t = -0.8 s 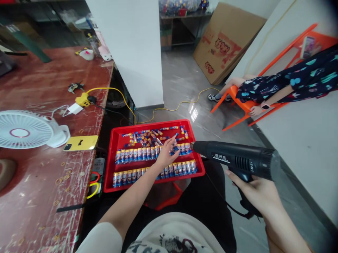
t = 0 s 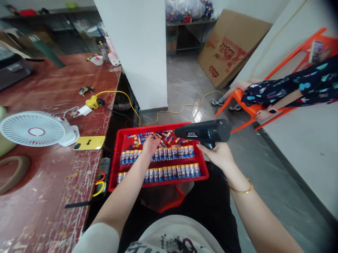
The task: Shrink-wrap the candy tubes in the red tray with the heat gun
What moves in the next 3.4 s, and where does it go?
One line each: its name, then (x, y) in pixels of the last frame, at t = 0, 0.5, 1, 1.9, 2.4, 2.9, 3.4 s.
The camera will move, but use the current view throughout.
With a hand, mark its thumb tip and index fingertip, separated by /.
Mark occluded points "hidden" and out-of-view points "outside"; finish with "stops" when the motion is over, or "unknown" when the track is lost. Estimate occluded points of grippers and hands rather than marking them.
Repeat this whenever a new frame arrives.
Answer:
black heat gun: (207, 133) (200, 132) (278, 167) (224, 159) (216, 157) (225, 157) (213, 154)
left hand: (152, 135)/(154, 135) (150, 162)/(150, 157) (195, 164)/(194, 150) (174, 165)/(170, 152) (169, 165)/(160, 151) (166, 165)/(152, 155) (153, 155)/(140, 150)
right hand: (198, 144)/(205, 150) (195, 145)/(201, 144) (255, 176)/(264, 186) (213, 174)/(238, 190) (205, 171)/(226, 186) (213, 172)/(233, 186) (203, 170)/(221, 183)

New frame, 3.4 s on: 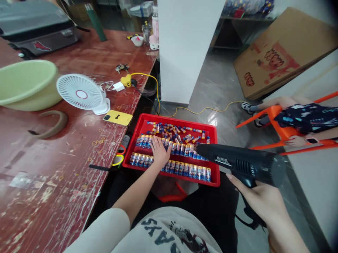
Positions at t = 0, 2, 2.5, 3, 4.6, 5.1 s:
black heat gun: (244, 164) (179, 127) (197, 139) (217, 152) hidden (231, 137)
left hand: (171, 146)/(159, 137) (140, 145)/(142, 144) (144, 142)/(148, 143) (148, 140)/(152, 138) (170, 133)/(172, 136) (174, 151)/(176, 157)
right hand: (229, 176)/(244, 194) (175, 145)/(182, 140) unknown

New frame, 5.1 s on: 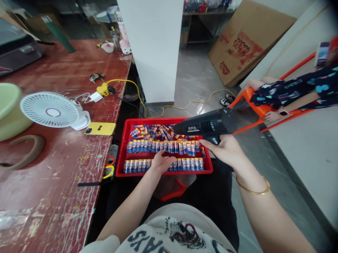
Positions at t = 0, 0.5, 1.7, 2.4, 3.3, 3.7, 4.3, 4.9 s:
black heat gun: (209, 126) hidden (262, 123) (271, 137) (262, 132) (246, 132) (196, 124) (152, 137)
left hand: (164, 151)/(168, 156) (169, 134)/(172, 135) (201, 142)/(203, 142) (196, 131)/(198, 127) (203, 140)/(201, 138) (183, 130)/(179, 127) (137, 164)/(137, 166) (128, 180)/(130, 180)

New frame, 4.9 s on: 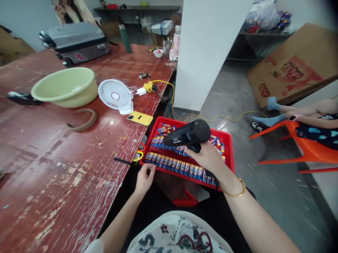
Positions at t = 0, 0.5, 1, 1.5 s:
black heat gun: (190, 135) (201, 141) (228, 150) (268, 168)
left hand: (155, 167)/(154, 167) (156, 166)/(155, 167) (161, 164)/(159, 164) (163, 162)/(161, 162)
right hand: (187, 149)/(191, 143) (199, 155)/(203, 150) (223, 165)/(231, 166) (260, 181)/(268, 189)

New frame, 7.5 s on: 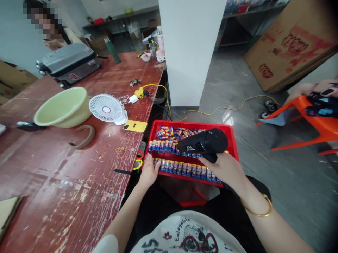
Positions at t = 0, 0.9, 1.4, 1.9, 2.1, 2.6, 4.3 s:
black heat gun: (206, 143) (233, 153) (236, 156) (239, 160) (253, 165) (292, 174) outside
left hand: (159, 162)/(152, 153) (170, 157)/(166, 144) (173, 173)/(169, 157) (168, 164)/(164, 151) (193, 168)/(192, 154) (201, 165)/(205, 151) (223, 165)/(230, 159)
right hand: (202, 157)/(207, 156) (223, 167)/(240, 181) unknown

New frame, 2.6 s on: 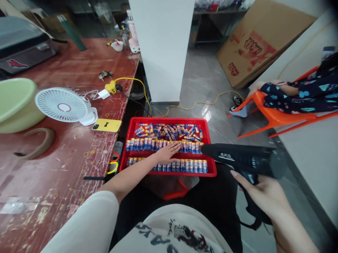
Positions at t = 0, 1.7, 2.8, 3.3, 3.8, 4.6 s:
black heat gun: (247, 160) (294, 174) (280, 167) (269, 157) (264, 159) (227, 131)
left hand: (179, 160)/(183, 147) (198, 158)/(204, 151) (185, 134)/(187, 135) (190, 132)/(194, 132) (187, 128)/(192, 128) (164, 139)/(167, 138)
right hand: (228, 172)/(246, 189) (268, 182)/(276, 196) (259, 176)/(267, 190) (251, 170)/(261, 183) (247, 170)/(257, 184) (217, 143)/(228, 151)

